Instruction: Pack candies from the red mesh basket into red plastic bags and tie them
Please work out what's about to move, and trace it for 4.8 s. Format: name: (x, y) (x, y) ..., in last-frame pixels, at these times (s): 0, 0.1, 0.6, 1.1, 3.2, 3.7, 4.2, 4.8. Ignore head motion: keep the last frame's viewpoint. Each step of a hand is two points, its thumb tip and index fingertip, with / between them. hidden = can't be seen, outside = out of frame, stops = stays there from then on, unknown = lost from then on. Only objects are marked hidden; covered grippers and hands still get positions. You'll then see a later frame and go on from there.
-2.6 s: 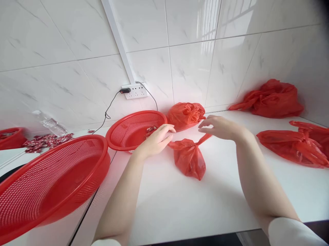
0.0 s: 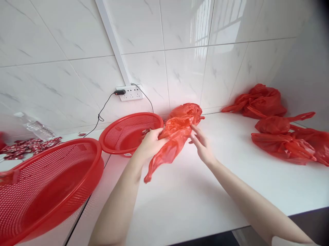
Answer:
red plastic bag: (172, 140) (173, 146) (177, 142) (181, 171) (174, 172) (171, 167) stops
red mesh basket: (131, 134) (131, 134) (131, 134) (131, 134) (131, 134) (131, 134) (142, 127) (137, 105)
left hand: (170, 139)/(171, 138) (174, 139)/(174, 139) (149, 147)/(149, 149) (172, 190)/(179, 177) unknown
right hand: (191, 135)/(189, 125) (187, 146)/(186, 132) (200, 142)/(200, 137) (196, 148)/(193, 141) (190, 181)/(177, 155) (186, 157)/(181, 154) (184, 159)/(179, 157) (186, 157)/(181, 150)

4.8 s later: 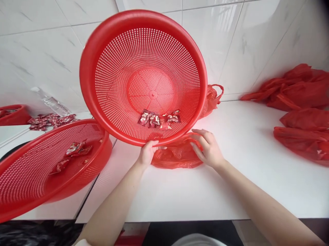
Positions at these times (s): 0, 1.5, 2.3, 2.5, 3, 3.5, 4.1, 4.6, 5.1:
red mesh basket: (144, 81) (141, 94) (195, 103) (187, 108) (150, 80) (139, 90) (151, 87) (148, 84) (156, 79)
handful of red wrapped candies: (170, 120) (170, 120) (188, 142) (190, 142) (201, 135) (191, 141) (185, 143) (186, 142) hidden
left hand: (157, 141)/(161, 141) (158, 140)/(160, 141) (181, 157)/(185, 151) (179, 155)/(183, 150) (161, 140)/(162, 135) (150, 137)/(153, 136) (154, 140)/(158, 139) (153, 139)/(158, 139) (155, 140)/(157, 135)
right hand: (194, 144)/(189, 137) (197, 139)/(192, 134) (186, 152)/(187, 134) (192, 146)/(186, 139) (198, 136)/(193, 130) (189, 144)/(186, 145) (190, 143)/(187, 139) (194, 139)/(196, 133) (189, 145)/(184, 139)

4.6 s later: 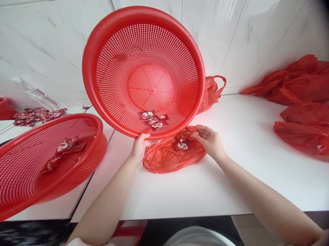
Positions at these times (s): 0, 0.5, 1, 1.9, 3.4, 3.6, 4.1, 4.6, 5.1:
red mesh basket: (144, 74) (152, 68) (154, 92) (147, 86) (159, 86) (165, 88) (172, 92) (143, 85) (157, 65)
red wrapped candies: (153, 120) (153, 120) (153, 123) (152, 123) (152, 123) (152, 123) (171, 132) (181, 147) (181, 147)
left hand: (150, 135)/(155, 135) (153, 136)/(154, 131) (153, 138)/(159, 136) (149, 134)/(155, 134) (154, 137)/(158, 135) (158, 138)/(160, 135) (160, 140)/(164, 136) (148, 132)/(152, 132) (127, 126)/(134, 124)
right hand: (193, 135)/(195, 128) (188, 141)/(183, 135) (156, 143)/(153, 125) (169, 136)/(172, 141) (171, 139)/(175, 145) (171, 136)/(167, 138) (173, 131)/(166, 128) (175, 135)/(176, 139) (195, 97)/(191, 99)

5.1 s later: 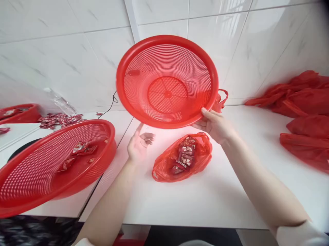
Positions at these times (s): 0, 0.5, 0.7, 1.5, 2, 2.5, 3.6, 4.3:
red plastic bag: (182, 158) (182, 158) (182, 158) (182, 158) (182, 158) (182, 158) (196, 150) (192, 145)
red mesh basket: (167, 82) (259, 31) (256, 30) (21, 187) (11, 196) (44, 163) stops
red mesh basket: (59, 165) (63, 163) (107, 145) (135, 121) (144, 114) stops
left hand: (138, 132)/(144, 130) (137, 135)/(129, 131) (157, 138)/(157, 138) unknown
right hand: (200, 108)/(196, 110) (251, 86)/(241, 91) (260, 86)/(247, 91) (123, 179)/(120, 178) (70, 193)/(80, 190) (105, 183)/(99, 173) (235, 102)/(232, 85) (212, 110)/(215, 85)

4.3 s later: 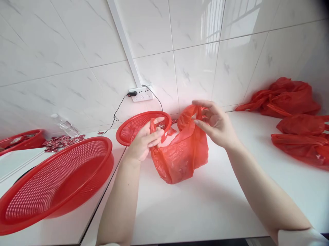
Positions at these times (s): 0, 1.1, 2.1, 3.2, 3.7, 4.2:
red plastic bag: (180, 154) (169, 161) (178, 161) (185, 151) (231, 143) (275, 143)
left hand: (165, 132)/(166, 119) (165, 125)/(176, 124) (171, 129)/(179, 139) (162, 142)/(160, 148) (159, 139)/(159, 141) (163, 145)/(164, 144)
right hand: (196, 122)/(195, 103) (192, 132)/(193, 129) (179, 137)/(175, 140) (187, 141)/(184, 130) (236, 131)/(237, 131) (205, 124)/(199, 121)

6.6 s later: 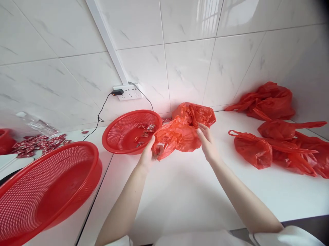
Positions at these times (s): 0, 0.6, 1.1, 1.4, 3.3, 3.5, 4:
red plastic bag: (176, 137) (170, 164) (176, 157) (177, 160) (171, 177) (170, 176) (167, 174)
left hand: (156, 136)/(164, 143) (164, 159)/(173, 158) (153, 169)/(153, 164) (172, 174)/(176, 171) (156, 188)/(165, 174) (161, 185)/(166, 178) (161, 187)/(164, 160)
right hand: (200, 132)/(196, 124) (177, 163)/(177, 153) (184, 151)/(182, 151) (180, 159)/(177, 163) unknown

